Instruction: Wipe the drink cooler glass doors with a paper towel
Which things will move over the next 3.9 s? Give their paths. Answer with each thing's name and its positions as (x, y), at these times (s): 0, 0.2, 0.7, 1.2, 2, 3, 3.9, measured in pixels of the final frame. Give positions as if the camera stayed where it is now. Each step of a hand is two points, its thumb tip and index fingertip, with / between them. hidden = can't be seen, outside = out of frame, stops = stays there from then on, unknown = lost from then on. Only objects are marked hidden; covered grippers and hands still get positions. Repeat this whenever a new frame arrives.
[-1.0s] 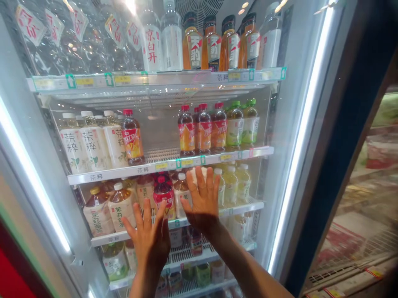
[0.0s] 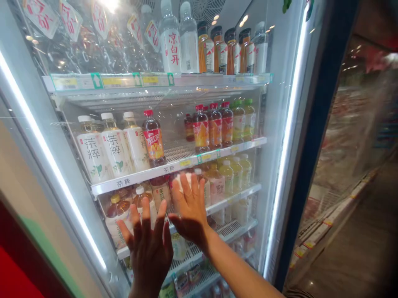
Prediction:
white paper towel: (185, 181) (181, 190) (154, 170) (146, 172) (190, 179) (271, 137) (243, 154)
left hand: (164, 224)/(164, 203) (158, 225)/(160, 203) (137, 227)/(135, 206) (133, 233)/(125, 213) (177, 205)/(180, 185) (206, 184)/(207, 164) (212, 185)/(218, 165)
right hand: (165, 216)/(173, 185) (163, 216)/(169, 186) (140, 207)/(141, 180) (134, 209)/(131, 184) (183, 209)/(178, 186) (252, 154)/(267, 133) (234, 172)/(238, 151)

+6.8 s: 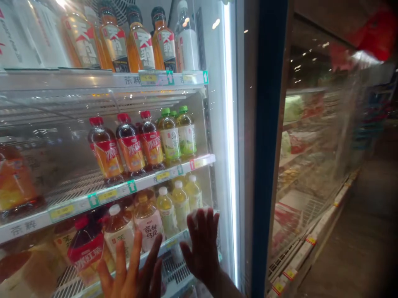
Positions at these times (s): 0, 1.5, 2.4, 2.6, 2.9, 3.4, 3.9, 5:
white paper towel: (199, 219) (5, 182) outside outside outside outside outside outside
left hand: (156, 259)/(159, 241) outside outside unknown
right hand: (186, 238)/(191, 218) outside outside outside outside outside outside outside

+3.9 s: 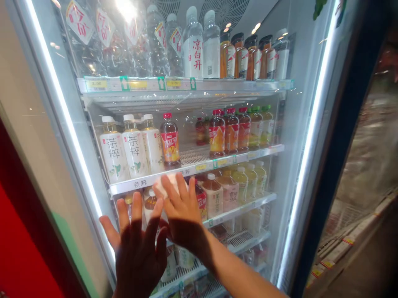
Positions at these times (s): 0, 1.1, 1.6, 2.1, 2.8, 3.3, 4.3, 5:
white paper towel: (168, 185) (238, 214) (250, 187) (248, 265) (249, 281) (244, 291) (266, 268) (270, 290)
left hand: (158, 224)/(162, 202) (210, 223)/(224, 203) (221, 229)/(230, 214) (232, 292)/(239, 287) (229, 289)/(236, 285) outside/(237, 296) outside outside/(246, 297)
right hand: (154, 212)/(153, 187) (231, 229)/(234, 212) (239, 210)/(238, 191) (242, 288)/(238, 271) (247, 297)/(246, 289) outside (253, 279)/(267, 276) (260, 296)/(269, 291)

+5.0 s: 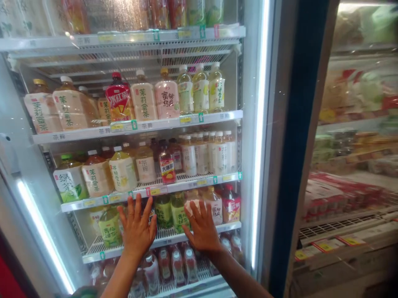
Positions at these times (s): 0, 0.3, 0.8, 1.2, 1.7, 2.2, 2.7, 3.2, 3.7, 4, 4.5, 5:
white paper towel: (194, 207) (214, 159) (224, 188) (221, 202) (192, 169) (147, 162) (135, 180) (137, 217) (150, 251) (161, 184) (205, 194) (205, 217)
left hand: (155, 213)/(148, 198) (180, 206)/(179, 188) unknown
right hand: (184, 217)/(185, 201) (197, 178)/(203, 158) (213, 203)/(219, 186) (208, 213)/(216, 197) (177, 186)/(184, 167) (137, 181)/(136, 159) (125, 201)/(122, 181) (128, 234)/(126, 217) (145, 266)/(140, 251) (151, 201)/(150, 183) (191, 208)/(199, 193) (194, 231)/(197, 214)

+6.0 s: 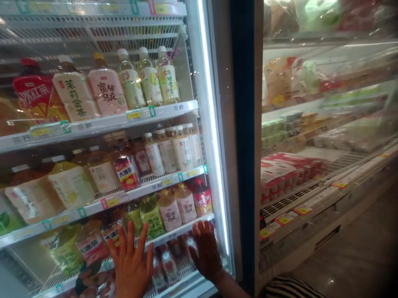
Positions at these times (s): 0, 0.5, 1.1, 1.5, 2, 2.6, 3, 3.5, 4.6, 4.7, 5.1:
white paper towel: (200, 228) (214, 227) (172, 233) (128, 213) (85, 220) (79, 245) (66, 202) (109, 192) (181, 178) (184, 174) (191, 182)
left hand: (152, 241)/(147, 224) (159, 234)/(154, 217) (127, 243)/(122, 225) (93, 250)/(83, 232) (68, 268)/(57, 249) (62, 288)/(54, 268) (64, 291)/(54, 272) (96, 268)/(83, 251) (153, 249)/(145, 230) (156, 247)/(147, 229) (160, 241)/(153, 223)
right hand: (193, 240)/(195, 224) (205, 239)/(208, 222) (169, 248)/(159, 234) (123, 235)/(114, 218) (80, 242)/(66, 223) (70, 275)/(64, 251) (57, 233)/(49, 207) (107, 216)/(94, 199) (171, 197)/(172, 178) (173, 193)/(176, 174) (182, 200)/(187, 181)

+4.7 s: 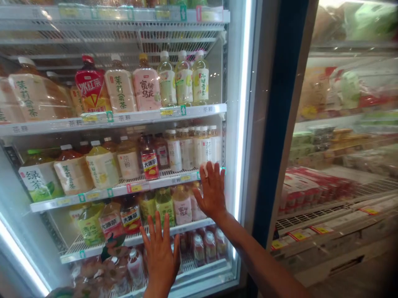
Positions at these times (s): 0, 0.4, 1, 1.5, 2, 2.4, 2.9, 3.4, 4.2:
white paper towel: (208, 171) (214, 179) (197, 167) (148, 173) (107, 207) (91, 229) (68, 222) (69, 211) (131, 140)
left hand: (173, 233)/(168, 215) (176, 229)/(173, 211) (160, 223)/(156, 205) (122, 228)/(115, 210) (86, 233)/(76, 215) (68, 239)/(54, 221) (30, 245)/(14, 226) (40, 234)/(18, 216) (119, 172)/(114, 149)
right hand: (194, 187)/(202, 169) (202, 195)/(211, 177) (182, 182)/(192, 163) (138, 192)/(140, 173) (100, 228)/(93, 209) (83, 246)/(78, 227) (59, 246)/(53, 228) (63, 237)/(53, 218) (126, 168)/(118, 144)

